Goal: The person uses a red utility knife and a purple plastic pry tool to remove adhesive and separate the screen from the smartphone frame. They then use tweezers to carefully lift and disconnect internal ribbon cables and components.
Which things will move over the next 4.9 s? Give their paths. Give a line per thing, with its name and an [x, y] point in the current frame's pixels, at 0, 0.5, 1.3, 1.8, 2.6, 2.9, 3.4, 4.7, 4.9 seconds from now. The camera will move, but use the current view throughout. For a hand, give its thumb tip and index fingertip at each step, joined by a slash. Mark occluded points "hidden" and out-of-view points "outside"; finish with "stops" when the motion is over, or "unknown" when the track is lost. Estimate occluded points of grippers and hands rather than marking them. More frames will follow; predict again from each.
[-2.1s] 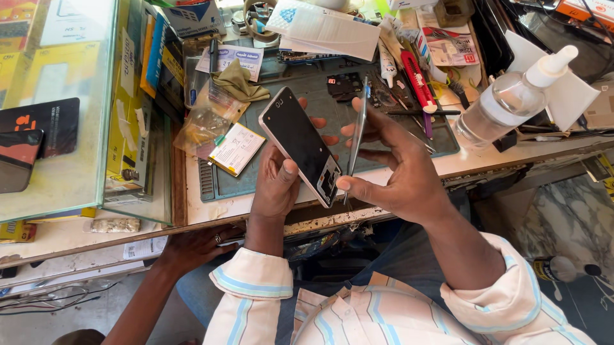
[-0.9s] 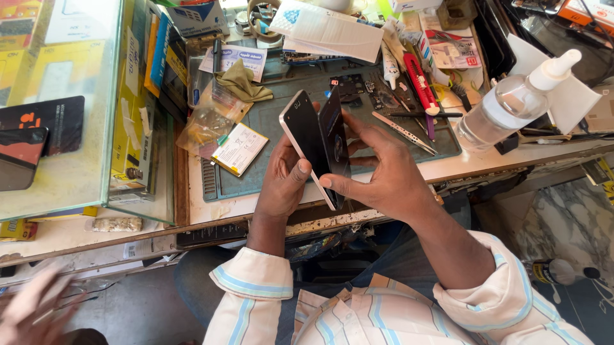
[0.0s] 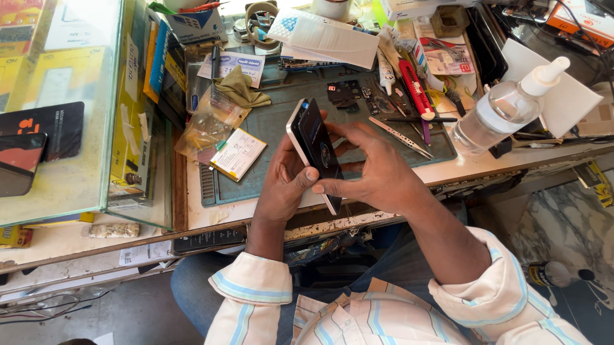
white smartphone frame: [307, 158] [304, 158] [304, 159] [320, 171] [313, 120] [311, 123] [314, 135] [338, 137] [330, 135]
phone screen panel with silver back: [320, 153] [314, 150] [316, 154] [332, 149] [318, 146] [310, 146] [313, 155] [339, 157] [332, 158]
left hand: [316, 174]/[312, 118] [312, 167]/[307, 112] [315, 169]/[306, 111] [300, 141]/[307, 126] [274, 139]/[279, 126] [258, 139]/[265, 129] [260, 148]/[271, 134] [302, 152]/[305, 132] [293, 149]/[296, 130]
right hand: [316, 193]/[326, 127] [313, 190]/[315, 123] [317, 191]/[314, 122] [333, 181]/[330, 114] [334, 200]/[355, 111] [353, 184]/[406, 85] [366, 157]/[368, 138] [386, 157]/[392, 132] [390, 172]/[384, 137]

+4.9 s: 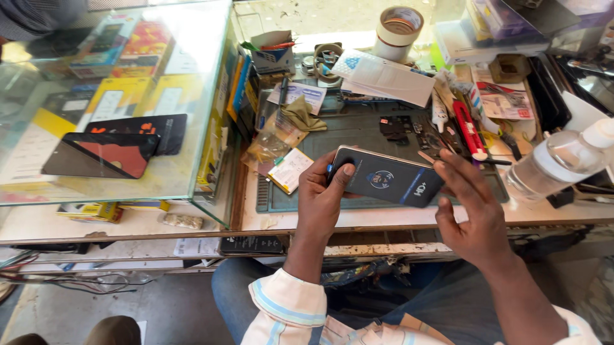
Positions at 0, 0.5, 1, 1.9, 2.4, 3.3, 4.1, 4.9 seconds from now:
white smartphone frame: [386, 157] [376, 198] [389, 195] [393, 195] [397, 196] [380, 188] [386, 181] [385, 176]
phone screen panel with silver back: [385, 179] [381, 179] [391, 180] [395, 182] [398, 184] [383, 179] hidden hidden
left hand: [350, 166]/[353, 149] [349, 157]/[334, 140] [338, 157]/[357, 162] [361, 188]/[361, 169] [366, 190]/[361, 170] [343, 178]/[355, 169] [349, 166]/[358, 169] [352, 166]/[347, 180]
right hand: [441, 200]/[440, 164] [428, 195]/[413, 180] [450, 194]/[429, 177] [459, 204]/[435, 182] [450, 208]/[437, 184] [437, 205]/[443, 192] [437, 204]/[433, 180] [433, 179]/[424, 167]

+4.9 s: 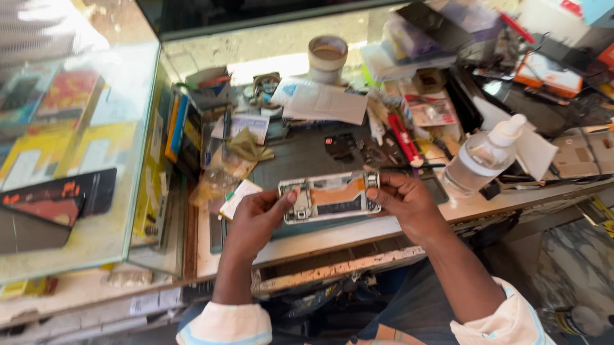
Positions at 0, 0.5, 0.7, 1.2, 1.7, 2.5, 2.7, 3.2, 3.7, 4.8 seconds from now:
left hand: [295, 192]/[294, 205] [292, 185]/[288, 198] [293, 184]/[286, 199] [290, 184]/[283, 195] [290, 185]/[284, 194] [291, 184]/[284, 195] [289, 185]/[285, 193] [286, 188]/[284, 186] [271, 195]/[281, 183] [288, 194]/[285, 186]
right hand: [372, 192]/[364, 182] [364, 184]/[356, 176] [361, 186]/[354, 178] [359, 186]/[353, 174] [358, 185]/[353, 171] [358, 186]/[353, 166] [359, 185]/[352, 168] [356, 185]/[352, 163] [358, 185]/[354, 161] [359, 185]/[352, 165]

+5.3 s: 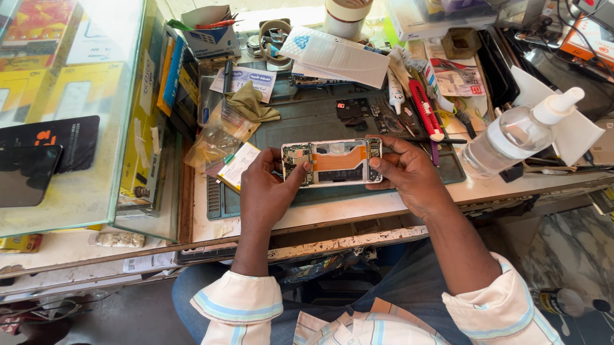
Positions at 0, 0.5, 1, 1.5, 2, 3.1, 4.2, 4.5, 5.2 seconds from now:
left hand: [308, 164]/[289, 160] [306, 165]/[285, 167] [306, 166]/[287, 166] [301, 161]/[286, 162] [312, 174]/[286, 156] [295, 158]/[288, 157] [292, 159]/[292, 160] [293, 161]/[292, 163] [297, 163]/[294, 161]

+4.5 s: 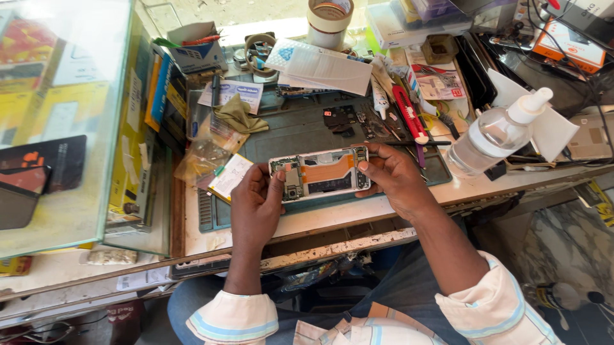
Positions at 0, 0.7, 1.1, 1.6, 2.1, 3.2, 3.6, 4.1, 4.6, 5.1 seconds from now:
white smartphone frame: [319, 173] [321, 175] [321, 175] [321, 174] [330, 167] [336, 152] [324, 151] [327, 152] [331, 138] [309, 141]
phone screen panel with silver back: hidden hidden hidden hidden hidden hidden hidden hidden [352, 122] [348, 141]
left hand: [282, 172]/[282, 174] [286, 174]/[283, 171] [288, 175]/[283, 171] [288, 174]/[284, 171] [241, 194]/[238, 189] [325, 144]/[319, 146] [326, 141]/[312, 133] [333, 146]/[323, 128] [350, 132]/[327, 130] [322, 131]/[304, 133]
right hand: [361, 164]/[354, 149] [360, 165]/[354, 153] [359, 167]/[354, 154] [359, 168]/[354, 154] [370, 163]/[366, 149] [370, 179]/[375, 164] [345, 207]/[345, 179] [347, 183]/[336, 150] [354, 155]/[340, 128] [364, 152]/[346, 128]

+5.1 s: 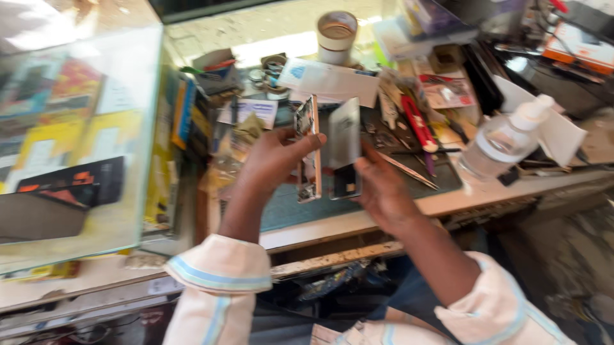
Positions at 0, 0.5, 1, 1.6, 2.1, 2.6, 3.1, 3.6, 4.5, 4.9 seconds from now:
white smartphone frame: [309, 149] [296, 167] [291, 174] [288, 168] [317, 166] [322, 177] [323, 176] [320, 178] [324, 178] [326, 180]
phone screen panel with silver back: [345, 148] [326, 80] [328, 72] stops
metal tweezers: [408, 171] [408, 171] [408, 171] [408, 171] [408, 171] [408, 171] [408, 171] [408, 171] [396, 162] [412, 161]
left hand: [320, 139]/[305, 141] [295, 159]/[299, 146] [284, 166]/[298, 149] [289, 161]/[272, 137] [292, 174]/[276, 153] [291, 189]/[280, 175] [299, 189]/[281, 176] [290, 186]/[277, 165] [300, 176]/[288, 149] [313, 178]/[293, 153]
right hand: [361, 157]/[345, 135] [346, 66]/[332, 63] [339, 64]/[338, 54] [310, 163]/[308, 145] [353, 171]/[344, 153] [348, 215]/[348, 158] [349, 207]/[356, 151] [333, 220]/[349, 160] [413, 179]/[417, 168] [428, 156]/[434, 150]

